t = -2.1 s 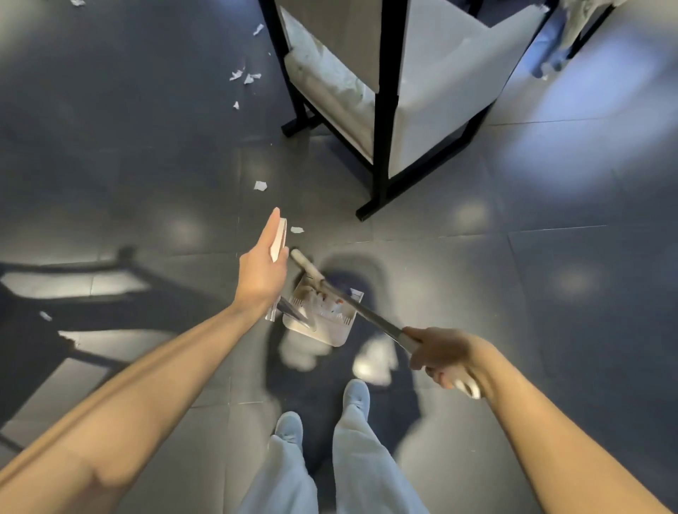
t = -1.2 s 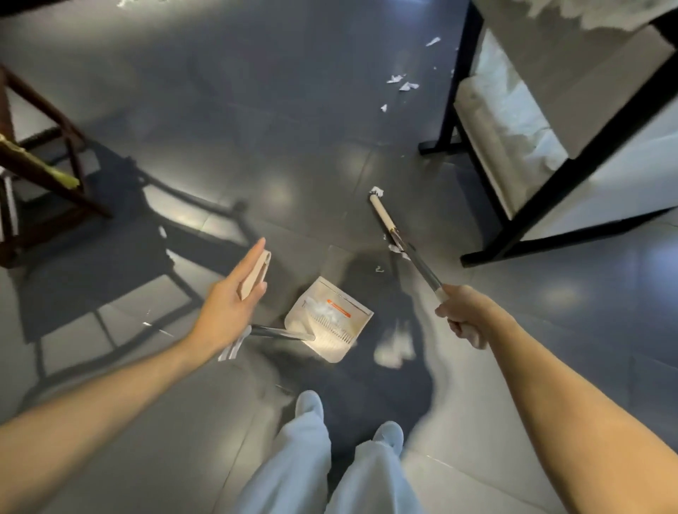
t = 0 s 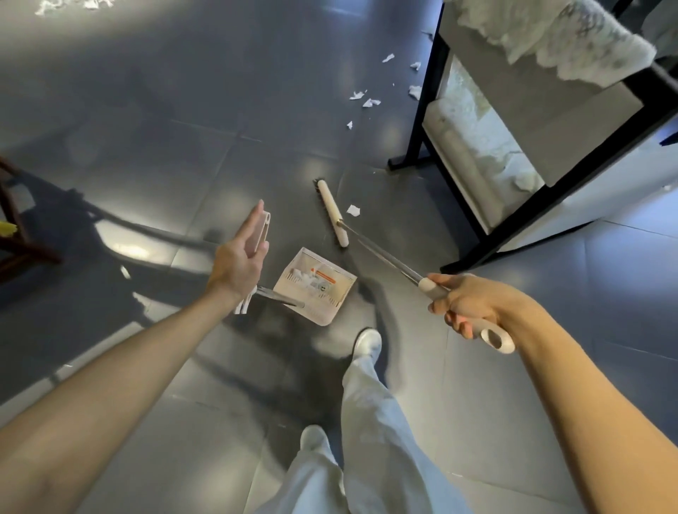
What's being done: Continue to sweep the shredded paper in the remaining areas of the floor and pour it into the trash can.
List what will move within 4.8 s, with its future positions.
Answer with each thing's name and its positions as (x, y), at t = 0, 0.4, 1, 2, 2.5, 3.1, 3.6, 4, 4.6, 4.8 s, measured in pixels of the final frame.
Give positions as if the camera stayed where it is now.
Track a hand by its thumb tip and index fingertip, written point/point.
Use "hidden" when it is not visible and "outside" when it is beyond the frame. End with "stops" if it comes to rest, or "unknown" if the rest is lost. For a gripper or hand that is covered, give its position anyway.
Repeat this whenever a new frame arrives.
beige long-handled dustpan: (312, 287) (333, 178) (330, 125) (311, 17) outside outside outside outside outside outside
broom with metal shaft: (379, 251) (392, 147) (377, 140) (379, 4) outside outside outside outside outside outside
left hand: (264, 242)/(257, 201) (299, 138)/(294, 103) (318, 85)/(317, 54) outside outside outside outside outside outside outside
right hand: (433, 310)/(421, 282) (435, 187)/(420, 186) (411, 174)/(399, 173) (389, 28)/(389, 32) (392, 4)/(387, 12) outside outside outside outside outside

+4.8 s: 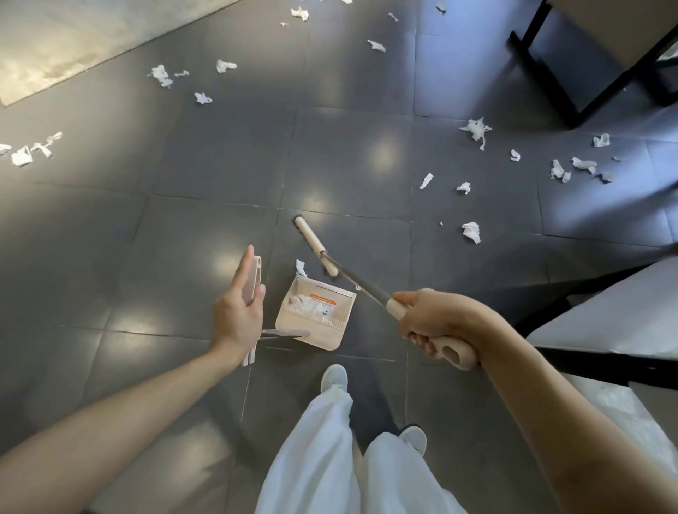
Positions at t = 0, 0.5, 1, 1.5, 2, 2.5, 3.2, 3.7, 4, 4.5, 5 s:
beige long-handled dustpan: (315, 313) (278, 319) (323, 295) (353, 297) (343, 308) (317, 316) (399, 232) (498, 160) (510, 147) (479, 113) (476, 81)
broom with metal shaft: (355, 280) (310, 296) (378, 268) (443, 290) (436, 302) (390, 303) (484, 224) (584, 191) (550, 179) (542, 123) (515, 105)
crumpled white paper wad: (471, 231) (471, 231) (471, 231) (471, 231) (471, 231) (471, 231) (471, 231) (471, 231) (536, 154) hidden hidden
left hand: (260, 286)/(247, 247) (221, 295)/(203, 254) (280, 265)/(274, 220) (322, 252)/(342, 212) (285, 258)/(296, 221) (270, 266)/(277, 226) (367, 182)/(384, 143) (479, 113)/(503, 79) (505, 99)/(528, 70) (466, 70)/(491, 38) (467, 31)/(485, 1)
right hand: (407, 327)/(388, 313) (370, 338)/(347, 321) (449, 324)/(422, 287) (474, 356)/(460, 349) (480, 364)/(464, 339) (416, 376)/(407, 348) (527, 295)/(512, 269) (595, 238)/(585, 231) (561, 225)/(554, 215) (561, 169)/(558, 156) (519, 139)/(511, 140)

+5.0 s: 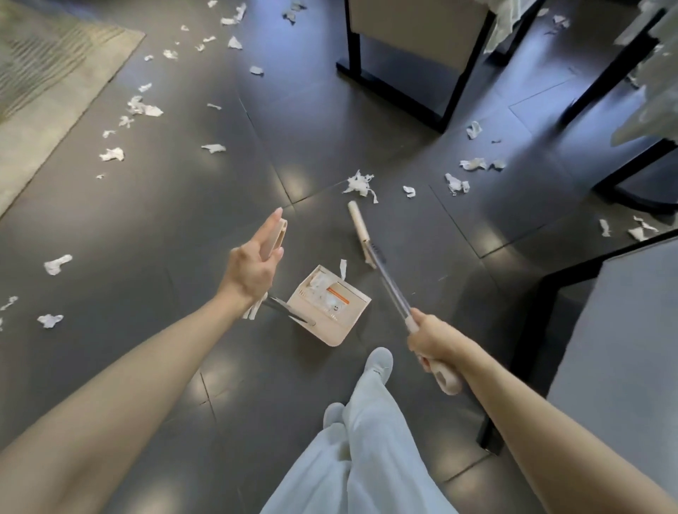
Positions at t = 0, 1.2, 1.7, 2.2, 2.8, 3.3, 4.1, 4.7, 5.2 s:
beige long-handled dustpan: (327, 306) (316, 99) (337, 85) (442, 68) (497, 42) (496, 40) (491, 59) (623, 21) outside
broom with metal shaft: (387, 279) (400, 110) (375, 92) (520, 71) (565, 55) (544, 69) (566, 57) outside outside
folded white paper scrap: (474, 129) (474, 129) (474, 129) (474, 129) (474, 129) (515, 37) hidden hidden hidden
left hand: (278, 250)/(278, 210) (284, 52)/(297, 7) (316, 24)/outside (424, 17)/outside (481, 9)/outside (495, 0)/outside (483, 6)/outside outside outside
right hand: (418, 338)/(408, 319) (401, 146)/(399, 152) (406, 121)/(399, 114) (526, 113)/(516, 118) (572, 89)/(564, 93) (570, 91)/(557, 98) (593, 87)/(588, 86) outside outside

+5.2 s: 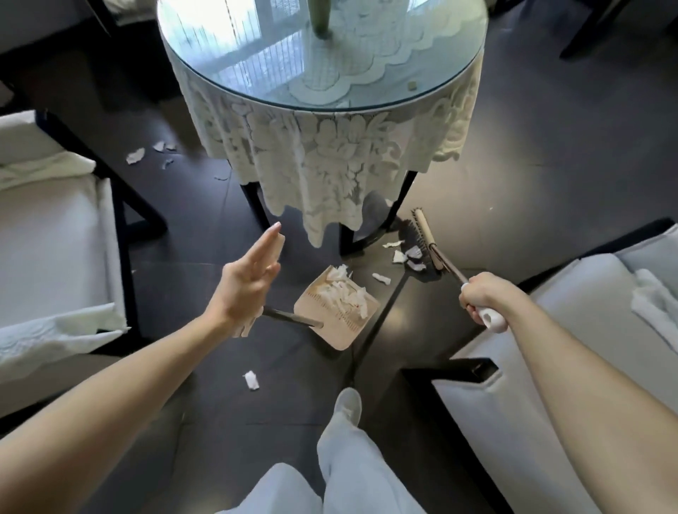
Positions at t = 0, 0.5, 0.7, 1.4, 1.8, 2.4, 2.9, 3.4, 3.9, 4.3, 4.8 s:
beige long-handled dustpan: (335, 308) (356, 263) (383, 234) (499, 143) (493, 147) (381, 235) (357, 264) (486, 178) (504, 149) (477, 172) (373, 263)
broom with metal shaft: (448, 264) (445, 255) (475, 240) (562, 161) (526, 175) (440, 248) (448, 258) (506, 163) (498, 145) (491, 185) (423, 268)
bunch of torn white paper scraps: (408, 255) (389, 248) (368, 277) (349, 305) stops
left hand: (274, 265)/(276, 222) (319, 218)/(335, 175) (352, 191)/(373, 147) (473, 118)/(495, 81) (469, 127)/(484, 96) (348, 200)/(364, 157) (320, 218)/(333, 172) (444, 145)/(456, 103) (467, 131)/(482, 93) (443, 154)/(457, 112) (323, 224)/(336, 176)
right hand: (471, 304)/(462, 306) (492, 288)/(479, 275) (517, 275)/(510, 260) (571, 189)/(569, 179) (551, 197)/(541, 192) (470, 283)/(459, 263) (485, 296)/(473, 280) (534, 185)/(521, 186) (529, 165)/(521, 171) (525, 210)/(514, 217) (450, 312)/(437, 294)

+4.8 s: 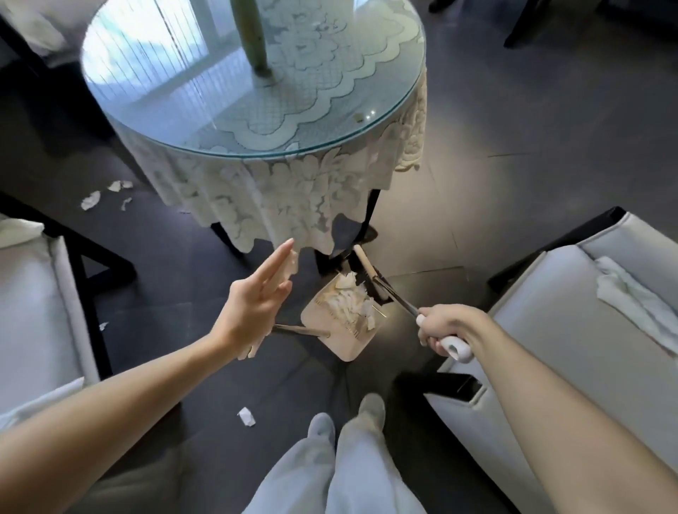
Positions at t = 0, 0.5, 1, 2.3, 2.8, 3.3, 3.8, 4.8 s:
beige long-handled dustpan: (341, 317) (273, 477) outside outside outside outside outside outside
broom with metal shaft: (395, 297) (350, 411) (301, 462) outside outside outside (243, 391) (163, 457)
bunch of torn white paper scraps: (336, 314) (336, 314) (336, 314) outside hidden hidden hidden hidden
left hand: (287, 282)/(291, 238) (199, 442)/(188, 413) outside outside outside outside outside outside
right hand: (427, 339)/(413, 320) (388, 456)/(371, 427) (349, 499)/(349, 508) outside outside outside (298, 426)/(296, 413) (245, 494)/(223, 440)

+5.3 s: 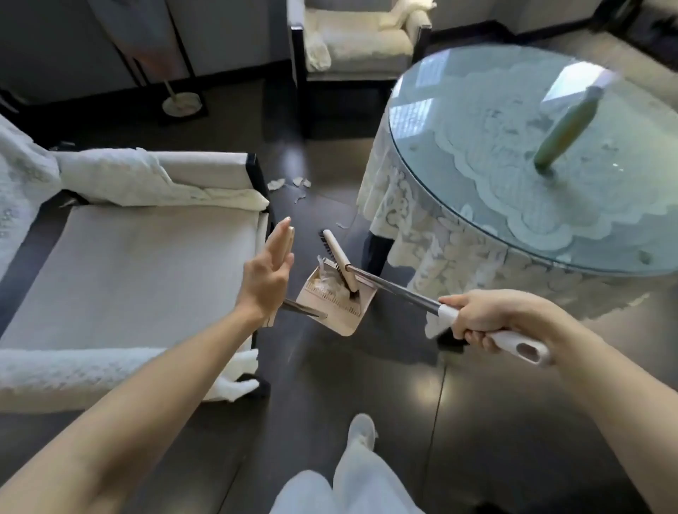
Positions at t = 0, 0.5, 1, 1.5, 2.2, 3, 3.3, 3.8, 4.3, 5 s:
beige long-handled dustpan: (335, 301) (302, 188) (304, 162) (318, 132) (326, 35) (315, 18) (302, 19) (340, 21) (329, 20) (239, 12)
broom with metal shaft: (394, 288) (348, 154) (342, 159) (342, 113) (379, 40) (359, 69) (334, 63) (390, 72) (360, 93) (278, 63)
left hand: (289, 259)/(287, 217) (277, 166)/(278, 129) (286, 134)/(286, 109) (295, 105)/(294, 81) (312, 23)/outside outside outside (335, 4)/outside (327, 1)/outside outside
right hand: (460, 330)/(427, 303) (388, 172)/(372, 169) (373, 174)/(365, 179) (378, 122)/(361, 123) (391, 52)/(386, 64) (353, 75)/(363, 82) (329, 67)/(342, 76) (376, 85)/(380, 87) (335, 99)/(352, 110) (257, 71)/(276, 78)

